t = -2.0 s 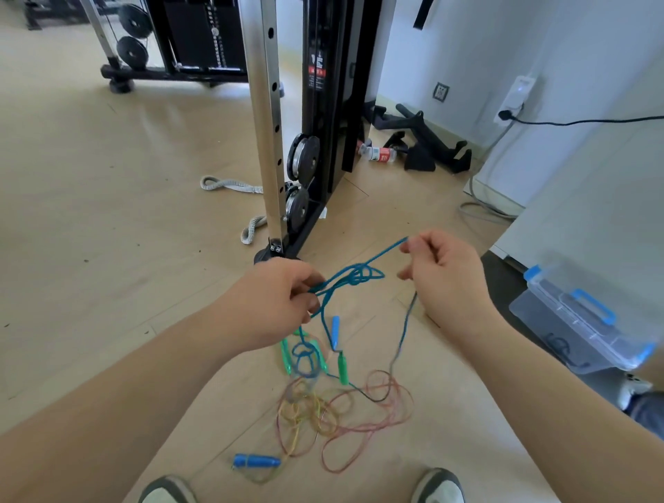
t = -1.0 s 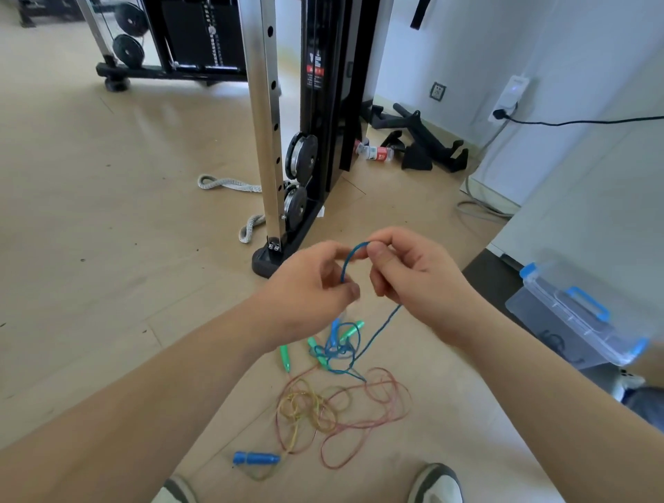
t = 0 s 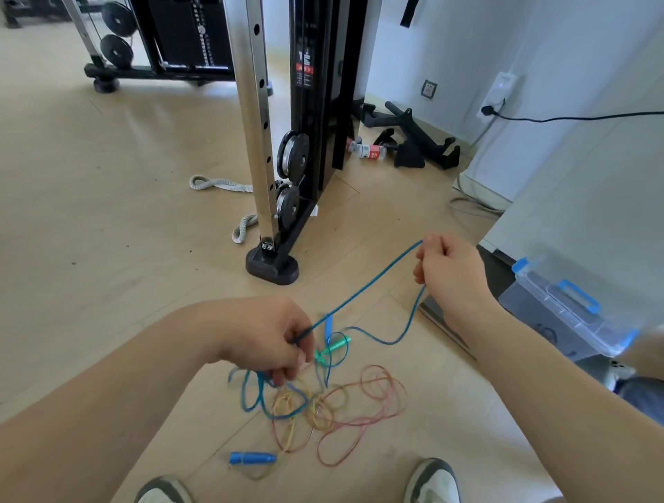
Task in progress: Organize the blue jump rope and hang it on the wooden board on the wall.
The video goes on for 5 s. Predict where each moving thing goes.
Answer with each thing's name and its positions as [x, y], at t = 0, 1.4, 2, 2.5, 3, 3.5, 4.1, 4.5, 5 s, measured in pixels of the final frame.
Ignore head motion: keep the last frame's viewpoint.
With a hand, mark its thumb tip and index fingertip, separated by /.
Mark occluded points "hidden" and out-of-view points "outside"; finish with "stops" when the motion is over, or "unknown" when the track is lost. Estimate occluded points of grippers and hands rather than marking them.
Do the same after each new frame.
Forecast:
blue jump rope with green handles: [324, 322] [325, 359] [319, 339] [322, 356] [355, 327] [354, 334] [368, 352] [342, 359] [332, 363]
left hand: [301, 351]/[304, 360] [335, 266]/[331, 296] [320, 248]/[332, 263] [278, 225]/[291, 240] [348, 346]/[355, 346] [336, 226]/[346, 239] [360, 329]/[356, 331] [353, 264]/[356, 287] [326, 302]/[334, 283]
right hand: [432, 235]/[419, 257] [390, 250]/[372, 260] [338, 277]/[309, 290] [347, 300]/[345, 330] [355, 242]/[341, 239] [358, 262]/[332, 282] [367, 230]/[343, 241] [351, 251]/[323, 294] [338, 277]/[341, 315]

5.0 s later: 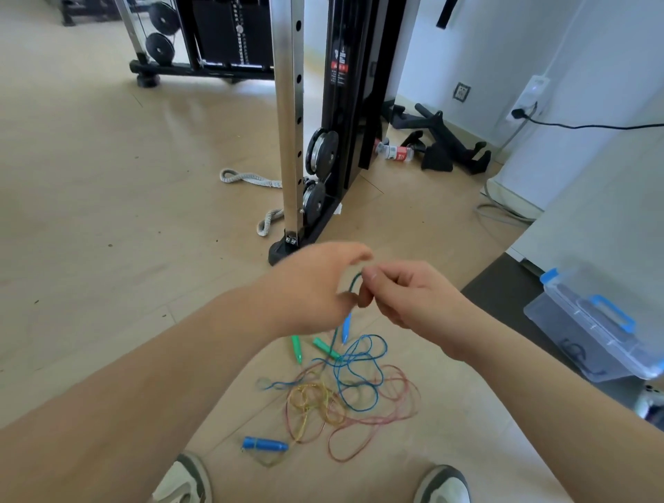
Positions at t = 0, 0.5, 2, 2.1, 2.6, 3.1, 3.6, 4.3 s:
blue jump rope with green handles: [355, 353] [358, 352] [401, 291] [395, 279] [394, 282] [393, 280] [383, 281] [380, 283]
left hand: [352, 292]/[361, 274] [342, 245]/[342, 263] [354, 284]/[353, 291] [364, 310]/[350, 319] [358, 238]/[352, 249] [375, 315]/[356, 327] [340, 258]/[342, 270] [364, 263]/[354, 271]
right hand: [366, 268]/[367, 306] [375, 272]/[368, 298] [388, 249]/[374, 265] [396, 235]/[379, 248] [382, 256]/[371, 282] [392, 245]/[377, 258] [370, 245]/[357, 271] [382, 267]/[364, 290]

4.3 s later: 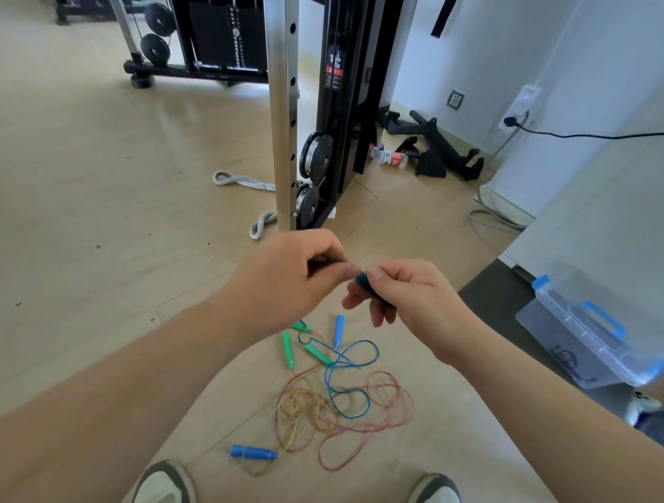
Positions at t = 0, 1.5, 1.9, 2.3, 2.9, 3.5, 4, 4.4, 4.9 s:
blue jump rope with green handles: [371, 288] [382, 280] [367, 295] [375, 276] [371, 290] [367, 299] [367, 275] [373, 298] [362, 286]
left hand: [355, 268]/[344, 275] [385, 344]/[356, 356] [329, 256]/[327, 264] [350, 327]/[324, 346] [328, 278]/[328, 289] [350, 270]/[344, 275] [336, 311]/[347, 318] [367, 298]/[370, 308] [328, 305]/[315, 321]
right hand: [374, 272]/[355, 295] [388, 256]/[374, 268] [362, 269]/[344, 295] [381, 250]/[358, 259] [367, 269]/[348, 293] [366, 278]/[354, 301] [374, 259]/[344, 262] [367, 274]/[367, 306] [359, 265]/[336, 283]

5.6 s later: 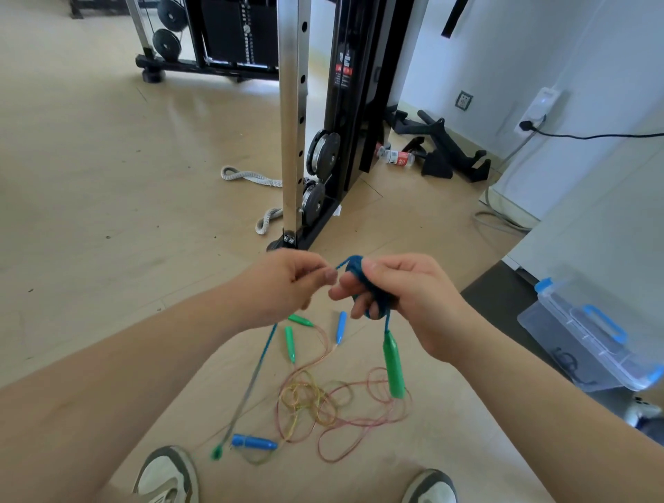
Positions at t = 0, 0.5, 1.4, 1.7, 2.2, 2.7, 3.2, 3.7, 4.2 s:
blue jump rope with green handles: [369, 283] [380, 259] [367, 285] [363, 302] [361, 303] [356, 298] [350, 282] [346, 271] [347, 280]
left hand: [335, 270]/[334, 288] [365, 303]/[360, 314] [354, 294]/[357, 296] [348, 284]/[342, 272] [343, 278]/[328, 265] [352, 280]/[361, 280] [347, 265]/[352, 270] [334, 256]/[346, 258] [334, 266]/[350, 268]
right hand: [366, 265]/[346, 287] [378, 264]/[397, 292] [368, 281]/[368, 300] [342, 298]/[342, 316] [362, 277]/[345, 299] [367, 272]/[346, 288] [370, 262]/[341, 271] [376, 271]/[369, 275] [356, 289]/[363, 271]

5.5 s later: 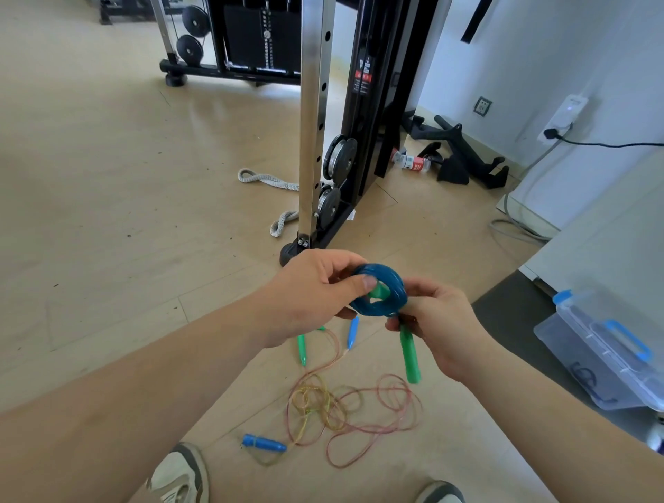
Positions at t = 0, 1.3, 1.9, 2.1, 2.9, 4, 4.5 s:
blue jump rope with green handles: [379, 290] [364, 283] [346, 278] [369, 291] [371, 301] [379, 294] [390, 287]
left hand: [368, 278]/[381, 274] [359, 271]/[356, 280] [333, 260]/[340, 268] [362, 279]/[361, 290] [369, 285]/[378, 281] [381, 314]/[356, 287] [378, 299]/[375, 298]
right hand: [401, 315]/[384, 295] [369, 308]/[368, 319] [388, 337]/[388, 329] [376, 336]/[375, 318] [383, 307]/[371, 302] [388, 279]/[375, 297] [399, 270]/[378, 281]

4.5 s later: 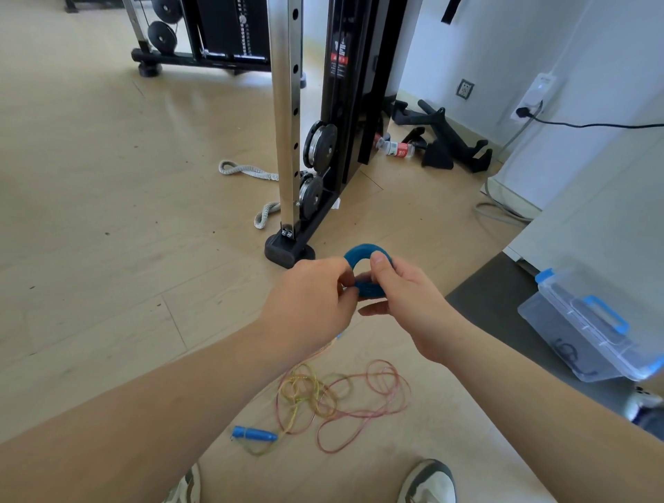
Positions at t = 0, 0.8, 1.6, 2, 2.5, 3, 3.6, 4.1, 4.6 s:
blue jump rope with green handles: [366, 272] [379, 268] [370, 254] [410, 189] outside hidden outside outside outside
left hand: [354, 284]/[352, 283] [365, 309]/[355, 306] [360, 261]/[359, 241] [397, 187]/[407, 173] unknown
right hand: [375, 253]/[355, 266] [388, 251]/[377, 265] [379, 241]/[368, 256] [421, 174]/[410, 195] outside unknown

